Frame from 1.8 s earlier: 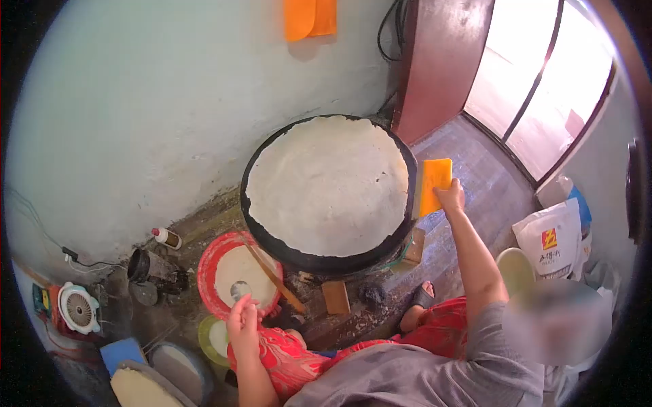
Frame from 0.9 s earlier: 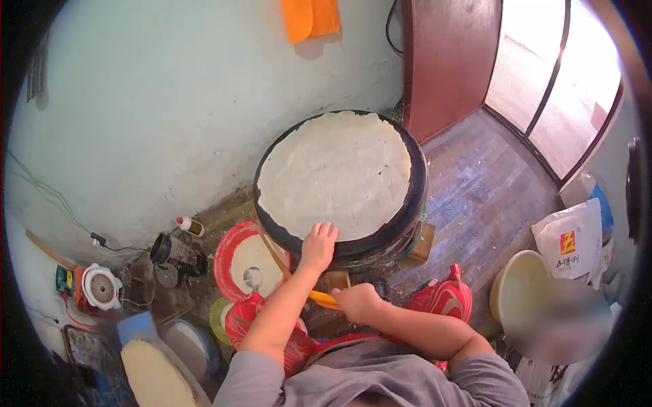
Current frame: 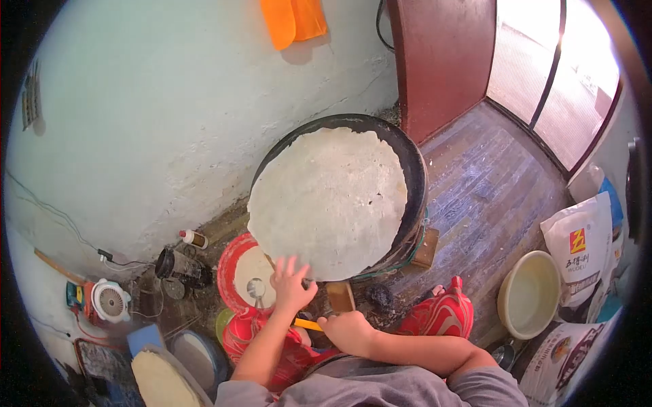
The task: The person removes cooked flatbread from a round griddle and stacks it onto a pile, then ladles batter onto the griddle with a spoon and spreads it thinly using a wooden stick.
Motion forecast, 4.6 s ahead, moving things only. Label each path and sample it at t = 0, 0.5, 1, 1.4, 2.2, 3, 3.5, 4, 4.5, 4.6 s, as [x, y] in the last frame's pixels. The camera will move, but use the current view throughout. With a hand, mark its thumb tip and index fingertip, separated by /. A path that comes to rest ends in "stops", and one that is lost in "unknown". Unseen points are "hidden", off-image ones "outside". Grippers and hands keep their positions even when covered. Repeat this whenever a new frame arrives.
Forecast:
large round cooked flatbread: [328, 203] [300, 206] [305, 107] [335, 193] [332, 197] [319, 229] [243, 232] [121, 371] [177, 397] [176, 399]
orange scraper with metal blade: [308, 325] [308, 323] [308, 320] [312, 324] [317, 317] [387, 316] [296, 316] [155, 387] [189, 352] [190, 335]
left hand: [306, 283]/[302, 264] [223, 214]/[222, 212] [308, 134]/[312, 129] [332, 264]/[335, 256] [307, 268]/[308, 262] [266, 293]/[264, 287] [146, 264]/[149, 261] unknown
right hand: [333, 331]/[331, 325] [330, 330]/[329, 325] [331, 326]/[326, 320] [333, 329]/[330, 324] [340, 328]/[338, 319] [407, 282]/[424, 255] [289, 259]/[295, 252] [127, 365]/[119, 361] [158, 327]/[151, 316] [162, 313]/[160, 303]

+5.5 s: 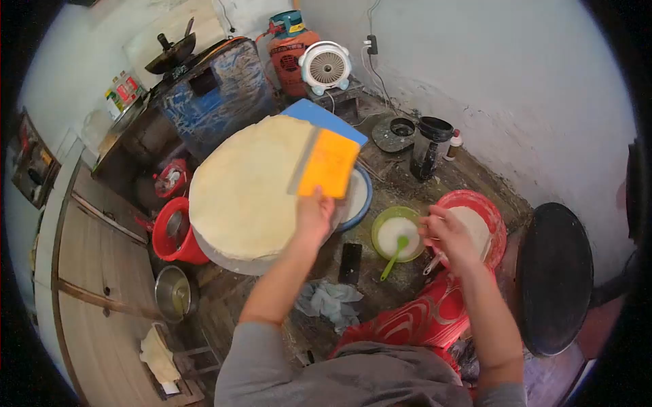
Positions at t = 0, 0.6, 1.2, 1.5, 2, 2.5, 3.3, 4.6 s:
orange scraper with metal blade: [325, 164] [306, 149] stops
long flat wooden stick: [488, 260] [488, 260] [504, 233] [583, 288] [514, 274] [459, 248] [435, 243] [521, 273]
metal ladle: [434, 263] [434, 263] [434, 263] [434, 263] [434, 263] [434, 263] [434, 263] [450, 253]
green plastic spoon: [394, 256] [394, 256] [394, 256] [394, 256] [400, 249] [391, 251] [403, 250] [410, 246]
left hand: [317, 186]/[319, 185] [300, 166]/[303, 164] [392, 258]/[394, 255] [401, 261]/[402, 258] [409, 264]/[410, 262] [391, 266]/[387, 261] [394, 264]/[392, 268] [447, 255]/[441, 254]
right hand: [433, 218]/[430, 210] [485, 274]/[486, 274] [504, 271]/[512, 263] [573, 293]/[576, 294] [524, 294]/[526, 276] [477, 259]/[472, 253] [460, 262]/[451, 250] [523, 329]/[528, 315]

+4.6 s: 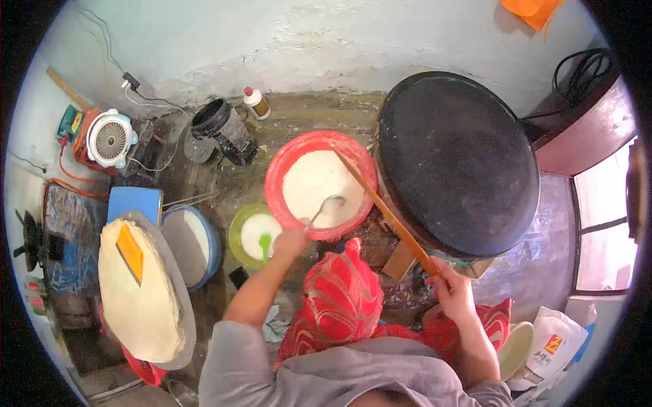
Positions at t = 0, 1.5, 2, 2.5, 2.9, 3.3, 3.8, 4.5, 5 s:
long flat wooden stick: [389, 216] [410, 218] [417, 223] [436, 230] [431, 230] [431, 228] [432, 223] [463, 173] [450, 164]
metal ladle: [317, 216] [326, 222] [295, 220] [288, 176] [287, 186] [284, 186] [295, 177] [397, 135] [392, 138]
left hand: [303, 232]/[300, 233] [321, 229]/[321, 236] [282, 249]/[294, 250] [267, 223]/[290, 220] [269, 225]/[290, 223] [267, 223]/[288, 221] [277, 212]/[300, 210] [401, 159]/[404, 153] [403, 176]/[396, 159]
right hand: [438, 279]/[435, 259] [448, 287]/[451, 269] [456, 291]/[455, 279] [460, 307]/[466, 300] [455, 304]/[461, 297] [455, 301]/[458, 289] [454, 297]/[456, 287] [480, 245]/[488, 222] [471, 223]/[473, 202]

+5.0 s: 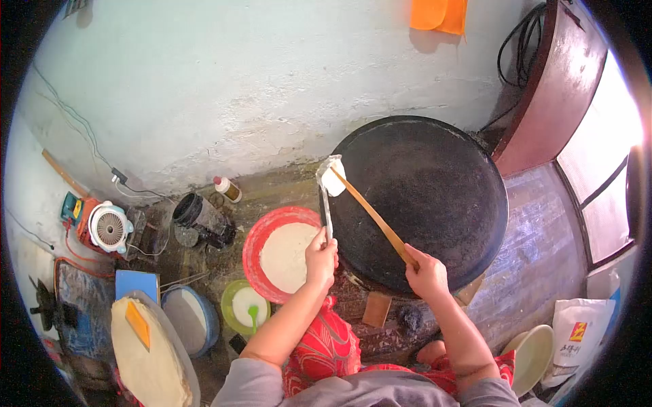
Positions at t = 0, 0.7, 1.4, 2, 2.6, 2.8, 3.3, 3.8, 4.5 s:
long flat wooden stick: [377, 219] [370, 223] [362, 200] [359, 193] [403, 167] [396, 156] [422, 161] [397, 176] [415, 170]
metal ladle: [326, 207] [321, 157] [272, 254] [272, 277] stops
left hand: [336, 240]/[330, 225] [312, 170]/[330, 164] [265, 278]/[276, 267] [266, 294]/[271, 286] [266, 297]/[273, 289] [266, 294]/[266, 294] stops
right hand: [412, 267]/[411, 246] [415, 264]/[403, 244] [400, 240]/[395, 221] [388, 229]/[385, 211] [416, 201]/[417, 185] [415, 198]/[417, 178] [428, 200]/[434, 182] [416, 220]/[416, 200] [425, 224]/[431, 199]

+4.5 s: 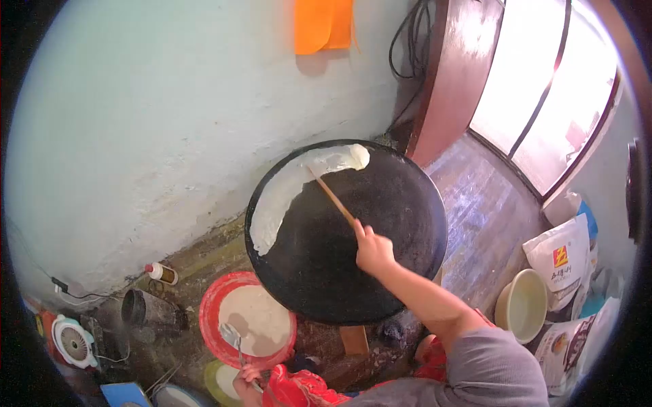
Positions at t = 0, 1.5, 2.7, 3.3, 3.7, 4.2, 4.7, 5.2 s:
long flat wooden stick: [335, 200] [392, 193] [390, 193] [342, 239] [333, 250] [325, 263] [329, 289] [271, 279]
metal ladle: [240, 354] [229, 362] [228, 363] [227, 362] [228, 366] [226, 366] [227, 374] [218, 376]
left hand: [242, 368]/[243, 368] [233, 385]/[228, 385] [230, 382]/[241, 373] [227, 381]/[239, 372] [229, 381]/[240, 371] [228, 381]/[240, 373] [228, 386]/[238, 378] [222, 391]/[233, 383]
right hand: [365, 248]/[361, 223] [415, 207]/[408, 201] [410, 227]/[406, 219] [380, 251]/[372, 247] [376, 265]/[367, 258] [358, 277]/[350, 271] [371, 309]/[366, 301] [306, 329]/[304, 305]

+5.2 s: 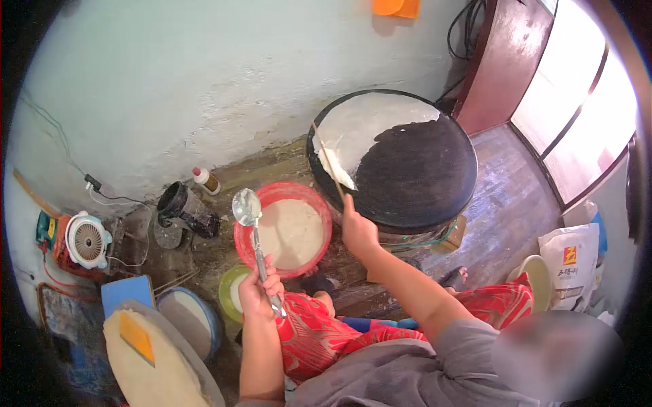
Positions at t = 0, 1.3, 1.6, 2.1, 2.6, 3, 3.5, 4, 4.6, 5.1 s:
long flat wooden stick: [331, 168] [344, 202] [376, 214] [387, 228] [438, 209] [450, 204] [468, 178] [468, 157] [472, 163] [476, 144]
metal ladle: [257, 246] [252, 253] [254, 250] [262, 249] [274, 242] [282, 237] [290, 227] [297, 222] [300, 215] [307, 209]
left hand: [255, 264]/[269, 256] [250, 267]/[264, 260] [252, 265]/[267, 258] [258, 262]/[272, 255] [268, 256]/[283, 250] [276, 250]/[291, 244] [282, 241]/[298, 235] [290, 235]/[304, 228] [293, 231]/[308, 226] [300, 225]/[313, 221]
right hand: [348, 222]/[353, 197] [348, 260]/[358, 231] [370, 272]/[383, 241] [391, 271]/[398, 240] [450, 251]/[449, 232] [464, 246]/[463, 227] [485, 218]/[482, 199] [482, 193]/[479, 174] [491, 182]/[484, 169] [496, 160]/[487, 148]

